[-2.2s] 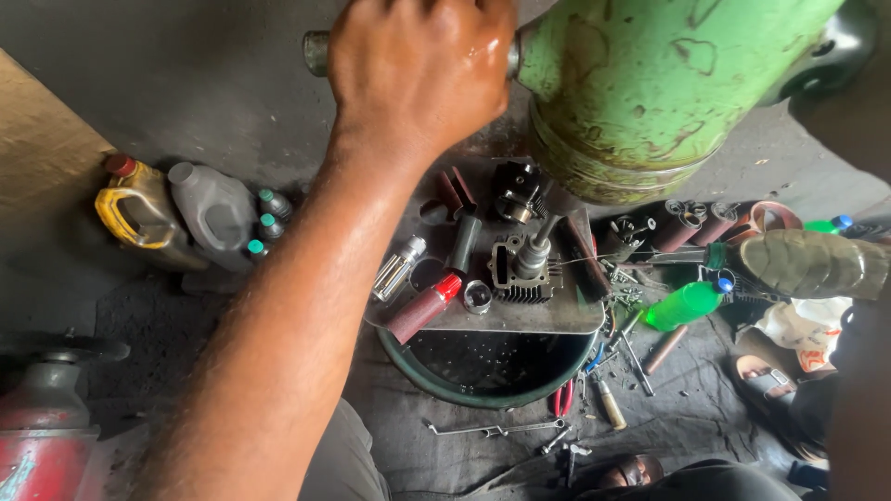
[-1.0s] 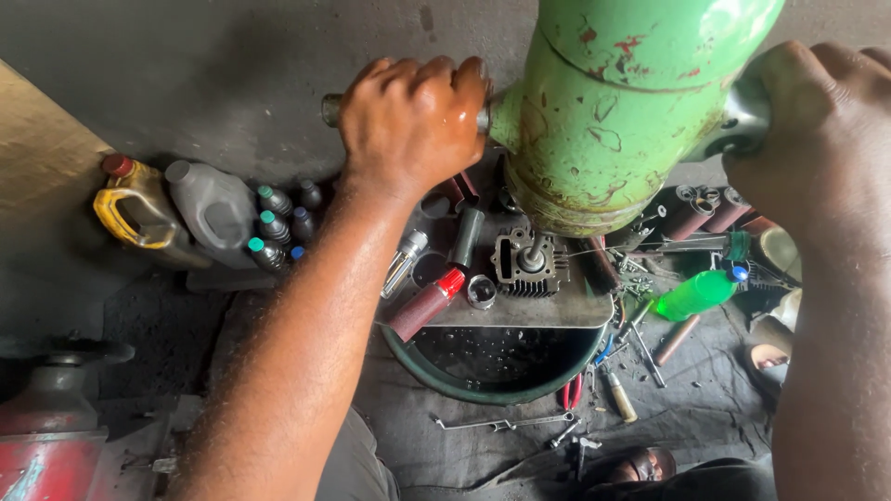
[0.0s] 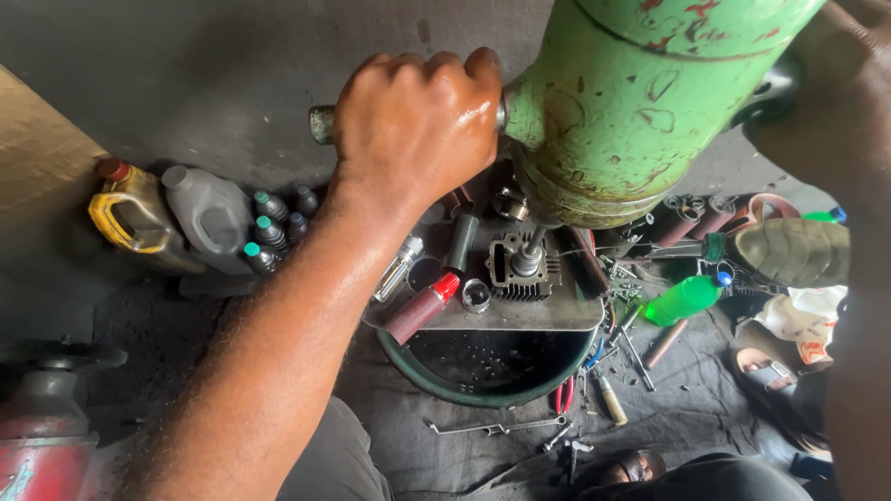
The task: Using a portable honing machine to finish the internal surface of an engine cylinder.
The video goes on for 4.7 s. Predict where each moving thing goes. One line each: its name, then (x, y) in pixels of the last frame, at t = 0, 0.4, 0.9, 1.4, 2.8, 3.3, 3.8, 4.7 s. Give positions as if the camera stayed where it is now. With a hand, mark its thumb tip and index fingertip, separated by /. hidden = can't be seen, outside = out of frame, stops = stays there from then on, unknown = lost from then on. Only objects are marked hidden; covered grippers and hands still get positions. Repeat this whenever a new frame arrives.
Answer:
green portable honing machine: (647, 97) (649, 82) (630, 71) (622, 89) (647, 97) (648, 71) (635, 66) (624, 106)
left hand: (462, 90)/(461, 93) (457, 66)/(460, 65) (465, 42)/(470, 16) (468, 62)/(471, 35) (465, 83)/(469, 76) (454, 55)/(462, 61) (449, 8)/(455, 23) (471, 87)/(462, 89)
right hand: (736, 106)/(742, 48) (772, 97)/(751, 46) (784, 109)/(798, 35) (754, 127)/(781, 69) (732, 96)/(731, 56) unknown

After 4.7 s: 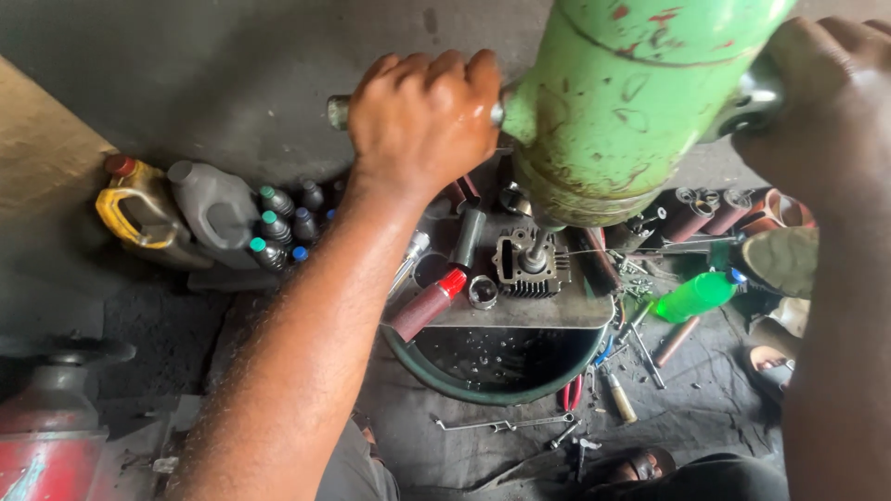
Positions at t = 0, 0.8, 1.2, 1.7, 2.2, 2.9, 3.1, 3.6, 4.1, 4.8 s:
green portable honing machine: (629, 104) (644, 105) (648, 79) (643, 69) (633, 84) (636, 106) (637, 113) (641, 98) (636, 70) (633, 84)
left hand: (477, 85)/(468, 88) (475, 96)/(474, 98) (479, 69)/(471, 62) (466, 43)/(469, 20) (466, 81)/(468, 61) (470, 96)/(473, 75) (480, 107)/(473, 98) (465, 80)/(460, 80) (462, 53)/(459, 40) (464, 73)/(473, 42)
right hand: (745, 112)/(764, 69) (751, 89)/(769, 65) (771, 103)/(777, 43) (776, 87)/(790, 21) (755, 108)/(769, 50) (748, 130)/(769, 84) (734, 105)/(748, 70) (733, 95)/(728, 56) (785, 94)/(788, 59) (762, 106)/(764, 38)

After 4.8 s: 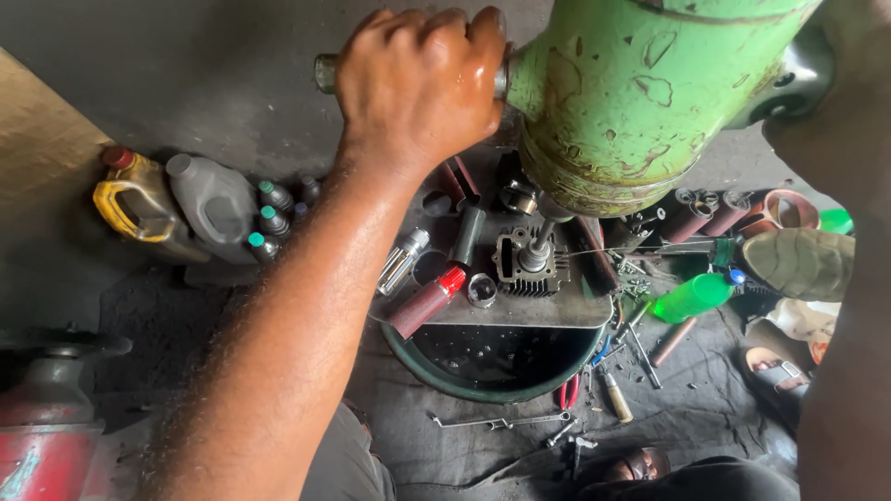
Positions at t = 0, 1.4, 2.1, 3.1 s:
green portable honing machine: (643, 84) (648, 98) (669, 79) (646, 78)
left hand: (471, 69)/(481, 37) (466, 84)/(467, 70) (481, 54)/(475, 64) unknown
right hand: (774, 108)/(778, 38) (759, 104)/(762, 49) (729, 110)/(759, 32) (723, 212)/(841, 110)

